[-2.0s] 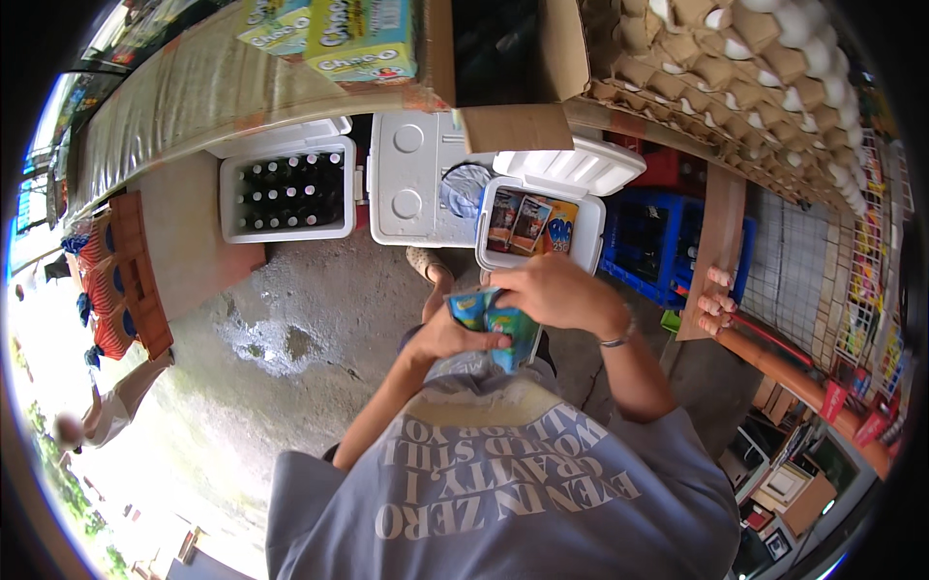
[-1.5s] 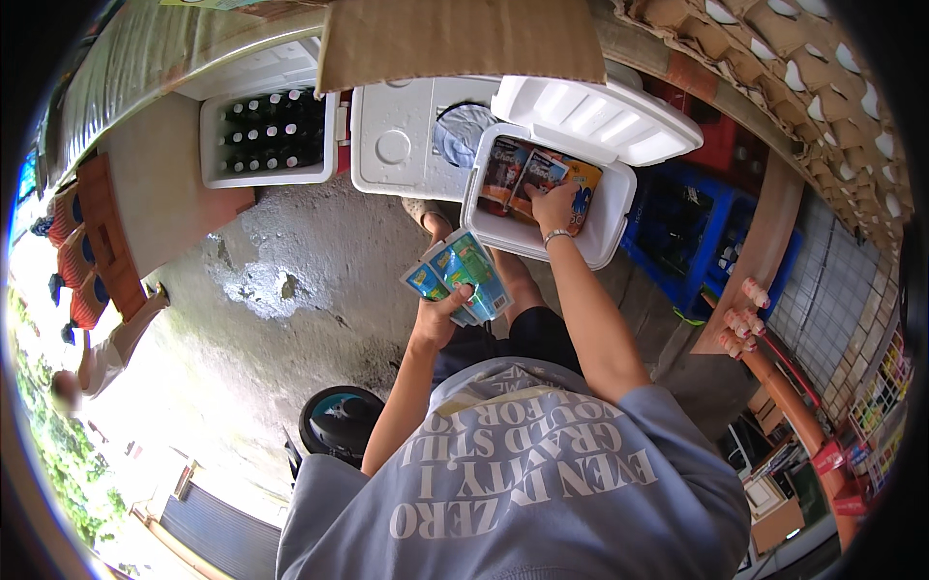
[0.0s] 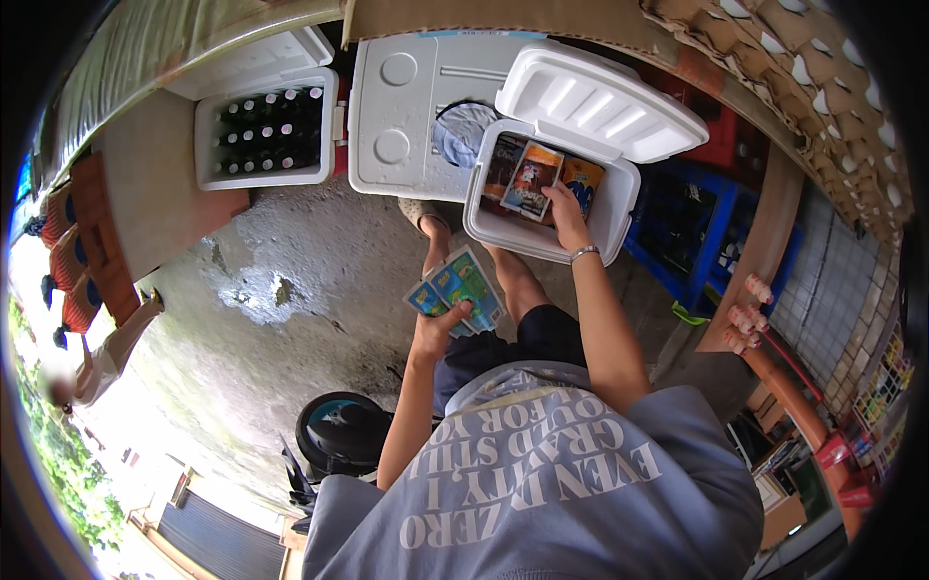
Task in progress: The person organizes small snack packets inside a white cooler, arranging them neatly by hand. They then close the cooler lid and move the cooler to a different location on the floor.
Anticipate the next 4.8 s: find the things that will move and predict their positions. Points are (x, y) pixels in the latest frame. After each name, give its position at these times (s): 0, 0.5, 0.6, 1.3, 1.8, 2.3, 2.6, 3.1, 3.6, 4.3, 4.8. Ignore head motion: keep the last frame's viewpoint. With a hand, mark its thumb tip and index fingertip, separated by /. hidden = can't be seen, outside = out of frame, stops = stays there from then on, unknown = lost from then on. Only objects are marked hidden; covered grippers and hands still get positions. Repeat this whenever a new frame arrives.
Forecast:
bunch of blue-green drink pouches: (456, 291) (454, 290) (453, 290) (457, 289) (464, 280) (494, 263) (471, 274) (476, 279) (470, 279) (476, 264) (498, 237)
left hand: (467, 306)/(462, 289) (467, 303)/(461, 288) (468, 302)/(461, 289) (468, 301)/(464, 290) (476, 294)/(467, 270) (512, 277)/(497, 246) (486, 287)/(468, 257) (485, 286)/(480, 267) (481, 292)/(468, 266) (488, 276)/(472, 244) (524, 245)/(518, 231)
right hand: (546, 185)/(539, 184) (519, 187)/(550, 185) (517, 184)/(548, 173) (527, 173)/(549, 150) (526, 181)/(534, 159) (543, 192)/(555, 187) (513, 161)/(545, 153) (535, 191)/(548, 170) (513, 192)/(522, 160) (532, 169)/(548, 156) (558, 214)/(562, 202)

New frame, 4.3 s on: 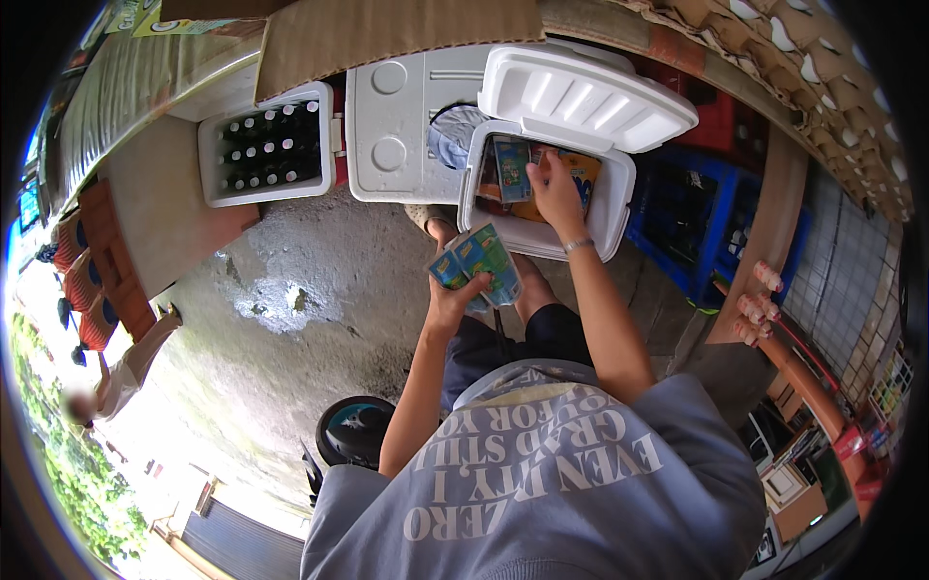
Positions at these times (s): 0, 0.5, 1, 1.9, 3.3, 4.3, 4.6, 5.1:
bunch of blue-green drink pouches: (476, 265) (496, 238) (473, 254) (473, 266) hidden hidden hidden hidden
blue-green drink pouch: hidden (561, 210) (557, 194) hidden (578, 177) (579, 172) (583, 173) (588, 169)
left hand: (488, 277)/(472, 246) (522, 245)/(516, 230) (497, 258)/(493, 244) (501, 273)/(495, 257) (545, 181)/(528, 146) (550, 177)/(540, 156) (551, 183)/(538, 160) (555, 176)/(548, 156)
right hand: (529, 167)/(546, 152) (556, 211)/(561, 198) (553, 195)/(560, 185) (521, 178)/(552, 150) (554, 218)/(570, 184) (574, 198)/(580, 178) (578, 201)/(587, 181) (569, 199)/(569, 173)

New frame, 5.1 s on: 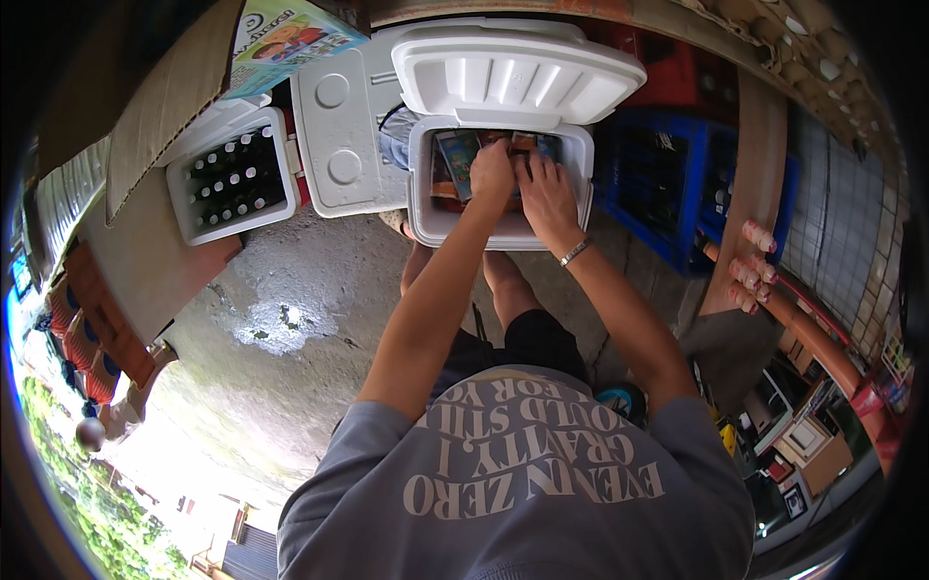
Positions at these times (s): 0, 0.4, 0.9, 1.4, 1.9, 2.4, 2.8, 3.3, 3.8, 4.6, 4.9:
blue-green drink pouch: (457, 159) (468, 154) (495, 166) (504, 154) (501, 167) stops
bunch of orange and blue drink pouches: hidden hidden hidden hidden hidden hidden hidden hidden hidden (458, 290) (460, 265)
left hand: (513, 162)/(503, 142) (478, 172)/(446, 148) (494, 169)/(485, 155) (495, 165)/(484, 140) (477, 183)/(458, 154) (488, 181)/(477, 153) (471, 207)/(464, 186) (419, 248)/(414, 230) (384, 268)/(389, 246) (433, 280)/(462, 250) (459, 259)/(453, 238)
right hand: (530, 183)/(525, 157) (520, 182)/(507, 165) (533, 184)/(521, 168) (530, 188)/(510, 165) (521, 196)/(505, 177) (517, 205)/(507, 176) (498, 228)/(498, 195) unknown

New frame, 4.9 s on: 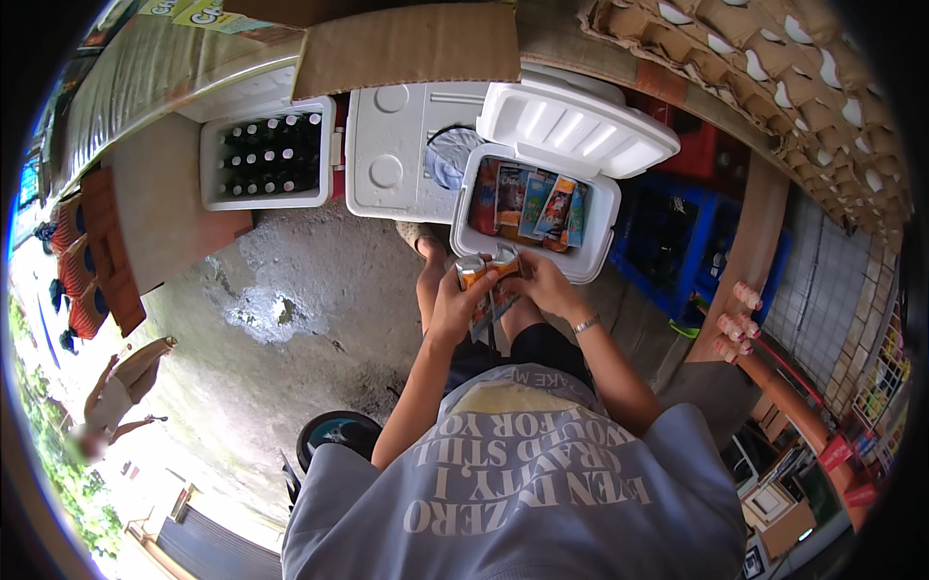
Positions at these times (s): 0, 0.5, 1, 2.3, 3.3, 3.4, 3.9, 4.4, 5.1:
bunch of orange and blue drink pouches: (488, 281) (447, 305) (481, 254) hidden hidden hidden hidden hidden hidden
blue-green drink pouch: hidden hidden hidden hidden (551, 250) (541, 235) (532, 198) stops
left hand: (492, 275)/(485, 256) (449, 281)/(448, 271) (491, 266)/(477, 238) (527, 241)/(520, 210) (500, 237)/(514, 236) (515, 226)/(510, 214) (519, 219)/(515, 189) (525, 228)/(520, 204) outside
right hand: (503, 281)/(502, 258) (491, 190)/(509, 182) (515, 181)/(519, 180) outside (576, 255)/(576, 255) (559, 248)/(559, 246) (534, 231)/(547, 207) (538, 244)/(551, 219) (561, 284)/(562, 282)

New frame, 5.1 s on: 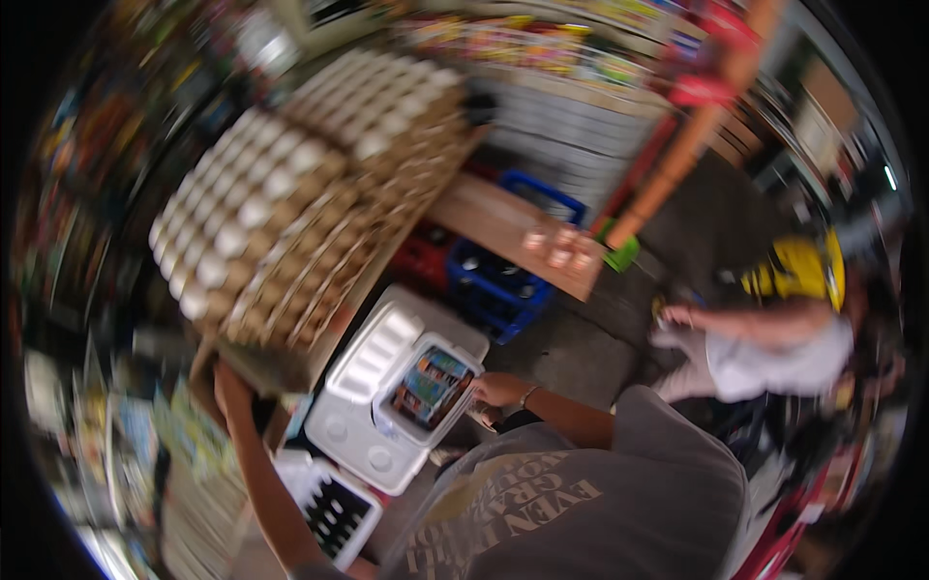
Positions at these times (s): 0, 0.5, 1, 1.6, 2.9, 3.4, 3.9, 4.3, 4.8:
pair of blue-green drink pouches: hidden hidden (166, 418) (434, 448) (430, 375) stops
left hand: (258, 361)/(243, 345) (202, 358)/(197, 363) (157, 454)/(156, 453) (413, 469)/(410, 465) (434, 384)/(412, 372) (426, 387)/(416, 383) (442, 399)/(414, 380) (444, 395)/(417, 377) (454, 399)/(429, 373)
right hand: (478, 395)/(482, 392) (498, 432)/(499, 430) (472, 403)/(471, 395) (443, 431)/(443, 427) (456, 384)/(449, 372) (453, 382)/(453, 370) (447, 393)/(437, 372) (454, 387)/(444, 365) (453, 380)/(444, 362)

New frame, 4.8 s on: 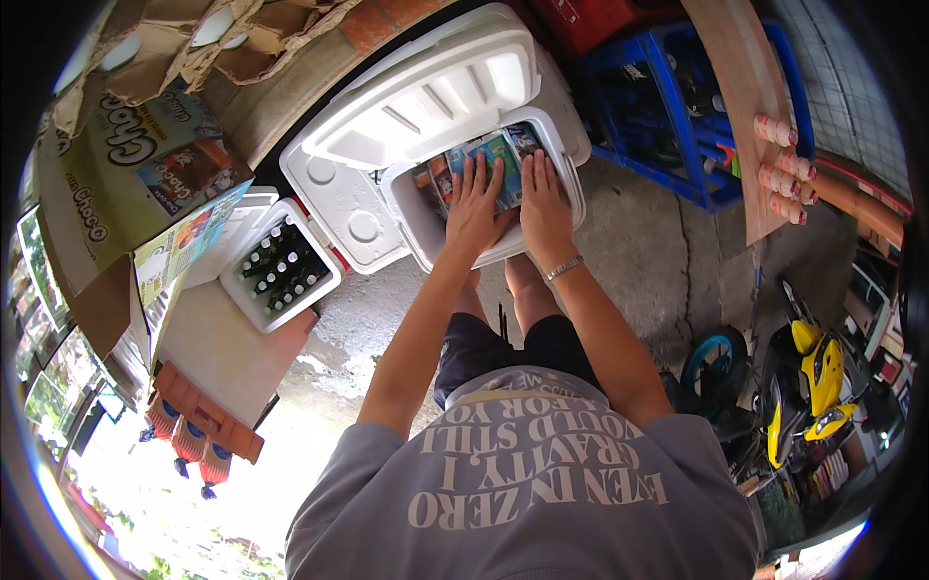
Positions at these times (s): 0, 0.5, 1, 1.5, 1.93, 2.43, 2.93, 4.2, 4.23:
blue-green and silver drink pouch: hidden hidden (453, 220) (462, 232) (448, 211) (436, 191) (439, 196) hidden hidden
left hand: (511, 211)/(499, 158) (494, 230)/(478, 199) (469, 236)/(448, 223) (437, 252)/(422, 224) (446, 237)/(447, 226) (341, 271)/(339, 259) (62, 289)/(46, 256) (428, 231)/(415, 211) (425, 225)/(409, 205)
right hand: (528, 190)/(531, 157) (536, 186)/(542, 182) (478, 189)/(476, 179) (464, 218)/(470, 200) (456, 217)/(467, 225) (447, 197)/(458, 193) (476, 200)/(489, 193) (456, 251)/(464, 224) (459, 236)/(469, 210)

